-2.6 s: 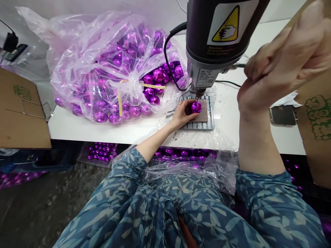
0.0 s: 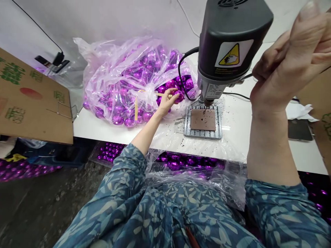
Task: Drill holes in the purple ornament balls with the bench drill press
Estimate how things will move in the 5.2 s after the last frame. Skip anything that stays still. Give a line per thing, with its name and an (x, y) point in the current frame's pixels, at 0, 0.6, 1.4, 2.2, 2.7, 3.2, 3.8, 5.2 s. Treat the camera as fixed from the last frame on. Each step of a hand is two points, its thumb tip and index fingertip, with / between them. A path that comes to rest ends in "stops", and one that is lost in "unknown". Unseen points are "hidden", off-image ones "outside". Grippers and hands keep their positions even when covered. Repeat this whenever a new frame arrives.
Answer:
drill press feed lever: (249, 76) (250, 77) (249, 79) (244, 87) (244, 87) (249, 76) (249, 76) (246, 82)
shiny purple ornament ball: (178, 96) (197, 112) (205, 116) (204, 116) (205, 116) hidden hidden hidden
shiny purple ornament ball: hidden (175, 102) (175, 102) (175, 102) (175, 102) (175, 102) (183, 104) (204, 117)
left hand: (180, 94)/(180, 90) (198, 115)/(195, 106) (206, 122)/(204, 111) (206, 123)/(204, 111) (206, 122)/(204, 111) (192, 148)/(189, 145) (186, 104)/(183, 100) (206, 124)/(204, 111)
right hand: (329, 4)/(290, 55) (329, 20)/(295, 52) (319, 29)/(284, 64) (265, 91)/(270, 106) (273, 81)/(265, 102) (313, 12)/(285, 58) (316, 16)/(278, 59) (302, 44)/(271, 81)

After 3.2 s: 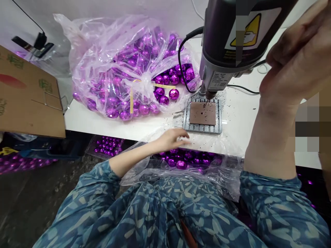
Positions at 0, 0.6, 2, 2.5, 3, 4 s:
drill press feed lever: (260, 63) (261, 64) (258, 71) (253, 78) (253, 78) (260, 65)
shiny purple ornament ball: (174, 94) (183, 97) (205, 110) (205, 110) (205, 110) hidden
left hand: (191, 143)/(188, 140) (185, 97)/(183, 92) (206, 118)/(204, 104) (206, 118)/(204, 105) (206, 118)/(204, 105) (175, 101)/(171, 96)
right hand: outside/(307, 41) outside/(297, 43) outside/(286, 70) (281, 81)/(279, 99) (279, 82)/(271, 102) outside/(296, 48)

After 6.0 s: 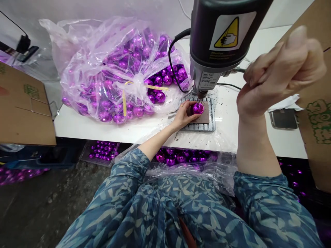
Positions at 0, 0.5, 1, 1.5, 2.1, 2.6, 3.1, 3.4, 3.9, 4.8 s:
drill press feed lever: (241, 70) (239, 75) (241, 71) (245, 62) (245, 62) (245, 64) (245, 65) (244, 66) (240, 73) (237, 80)
shiny purple ornament ball: (198, 108) (198, 109) (198, 108) (176, 163) hidden hidden hidden hidden hidden hidden
shiny purple ornament ball: (160, 97) (160, 97) (160, 97) (160, 97) (171, 94) (188, 104) (196, 109) stops
left hand: (201, 115)/(197, 104) (201, 115)/(197, 104) (201, 115)/(197, 104) (183, 151)/(183, 144) (172, 93)/(172, 90) (189, 103)/(185, 99) (198, 114)/(194, 104) (200, 115)/(196, 104) stops
right hand: (301, 29)/(271, 75) (268, 74)/(265, 93) (283, 47)/(269, 81) outside/(276, 43) outside/(291, 35) outside/(293, 36) outside/(277, 28) outside/(281, 43) (288, 53)/(275, 84) (246, 91)/(247, 103)

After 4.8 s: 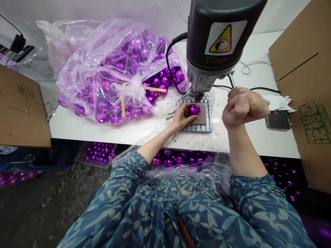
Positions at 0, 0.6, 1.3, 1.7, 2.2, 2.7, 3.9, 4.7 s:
drill press feed lever: (232, 82) (238, 64) (239, 65) (239, 68) (239, 69) (239, 69) (234, 76) (236, 70)
shiny purple ornament ball: (195, 110) (170, 168) hidden hidden hidden hidden hidden hidden
shiny purple ornament ball: hidden hidden (176, 99) (181, 108) (185, 106) (192, 107) (195, 110) (194, 110)
left hand: (197, 116)/(194, 105) (181, 137)/(178, 134) (180, 105)/(177, 92) (179, 102)/(181, 103) (188, 107)/(178, 102) (195, 114)/(191, 103) (197, 116)/(194, 106) (197, 115)/(192, 105)
right hand: (240, 93)/(242, 104) outside/(275, 51) outside/(276, 52) outside/(280, 53) (314, 1)/(279, 55) (315, 6)/(281, 54) (262, 74)/(260, 94) (294, 23)/(267, 68)

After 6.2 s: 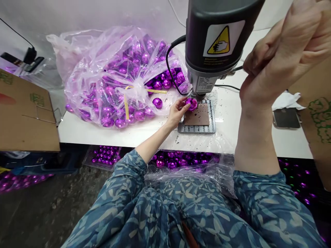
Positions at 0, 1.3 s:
drill press feed lever: (239, 68) (235, 78)
shiny purple ornament ball: (191, 103) (197, 111)
left hand: (190, 103)/(188, 97) (200, 117)/(195, 106)
right hand: outside/(283, 49) (260, 78)/(261, 96)

